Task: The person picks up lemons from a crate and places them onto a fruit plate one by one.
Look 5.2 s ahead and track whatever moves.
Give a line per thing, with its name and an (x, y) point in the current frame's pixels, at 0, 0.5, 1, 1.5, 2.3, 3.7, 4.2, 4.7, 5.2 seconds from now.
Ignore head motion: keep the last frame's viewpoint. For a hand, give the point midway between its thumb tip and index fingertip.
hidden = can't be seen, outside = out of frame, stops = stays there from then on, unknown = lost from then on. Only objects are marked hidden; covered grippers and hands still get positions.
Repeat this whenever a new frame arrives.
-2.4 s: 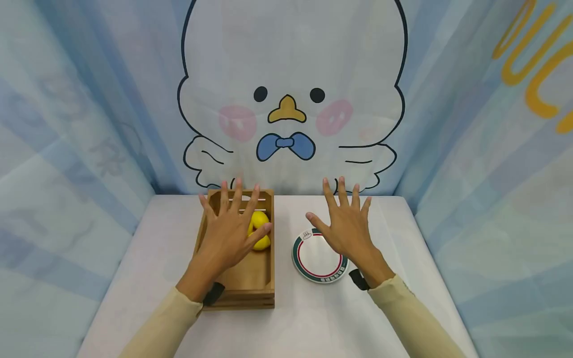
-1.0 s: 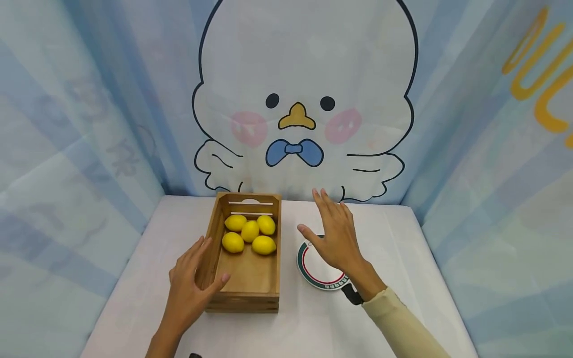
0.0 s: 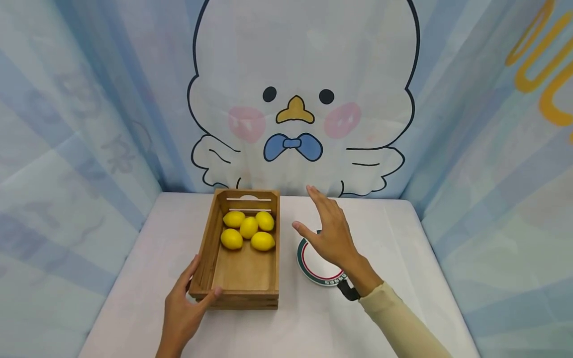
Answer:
right hand: (302, 206) (285, 200) (266, 197) (247, 200) (233, 204) (222, 208) (221, 213) (224, 224) (226, 231)

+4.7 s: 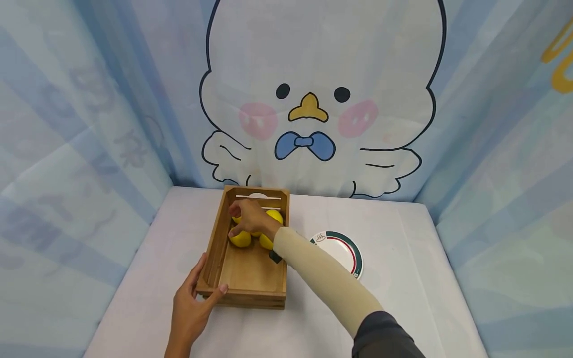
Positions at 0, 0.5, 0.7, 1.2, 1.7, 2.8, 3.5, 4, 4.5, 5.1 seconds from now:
yellow lemon: (240, 237) (240, 237) (238, 236) (238, 236) (241, 241) (238, 241) (234, 232) (235, 227) (232, 222) (234, 216)
right hand: (232, 222) (235, 229) (236, 228) (237, 232) (240, 239) (237, 239) (233, 231) (233, 225) (231, 220) (232, 213)

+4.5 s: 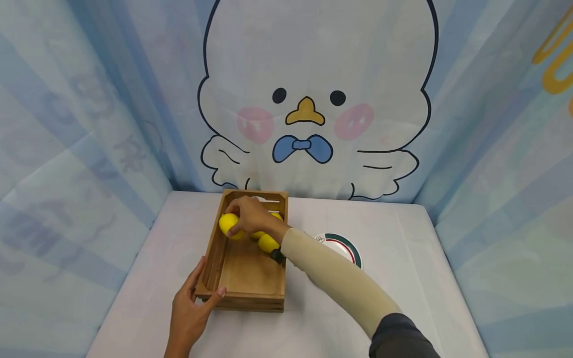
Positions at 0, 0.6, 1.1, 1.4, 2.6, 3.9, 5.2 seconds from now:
yellow lemon: (230, 225) (232, 220) (241, 213) (248, 211) (286, 205) (316, 225) (322, 242)
right hand: (229, 224) (231, 217) (241, 210) (247, 209) (286, 202) (317, 221) (324, 237)

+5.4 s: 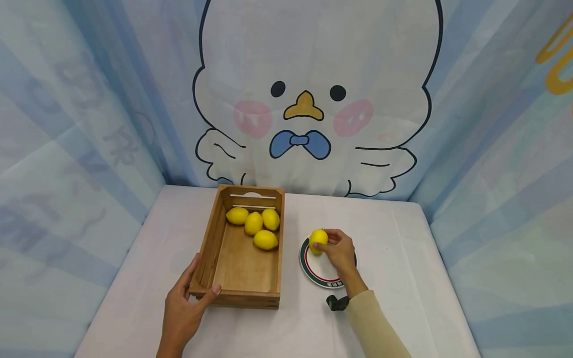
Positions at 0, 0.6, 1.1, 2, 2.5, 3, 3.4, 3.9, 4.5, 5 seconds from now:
right hand: (321, 235) (323, 235) (325, 234) (332, 232) (336, 224) (329, 211) (323, 204) (317, 196) (308, 189) (295, 183)

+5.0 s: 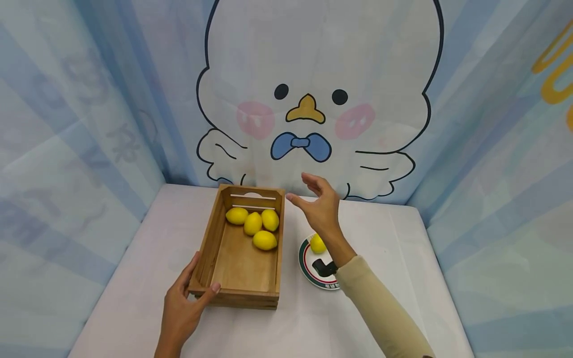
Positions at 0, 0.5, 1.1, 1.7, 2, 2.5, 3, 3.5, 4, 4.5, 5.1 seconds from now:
right hand: (296, 184) (285, 180) (271, 179) (253, 179) (244, 183) (235, 188) (231, 194) (228, 199) (232, 205) (233, 208) (235, 213)

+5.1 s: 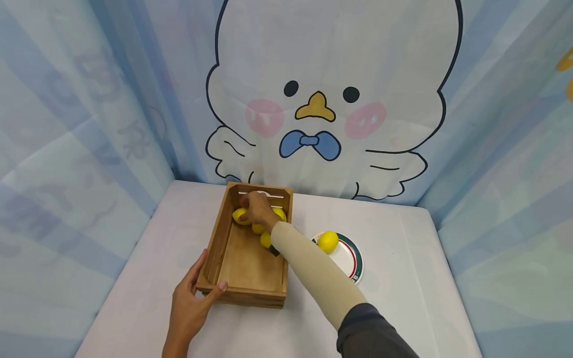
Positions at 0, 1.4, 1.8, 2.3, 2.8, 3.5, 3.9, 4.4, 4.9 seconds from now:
yellow lemon: (242, 216) (241, 231) (241, 235) (238, 234) (237, 232) (233, 230) (234, 226) (234, 221) (239, 214)
right hand: (242, 211) (240, 228) (241, 234) (239, 234) (237, 231) (233, 228) (235, 226) (234, 221) (238, 213)

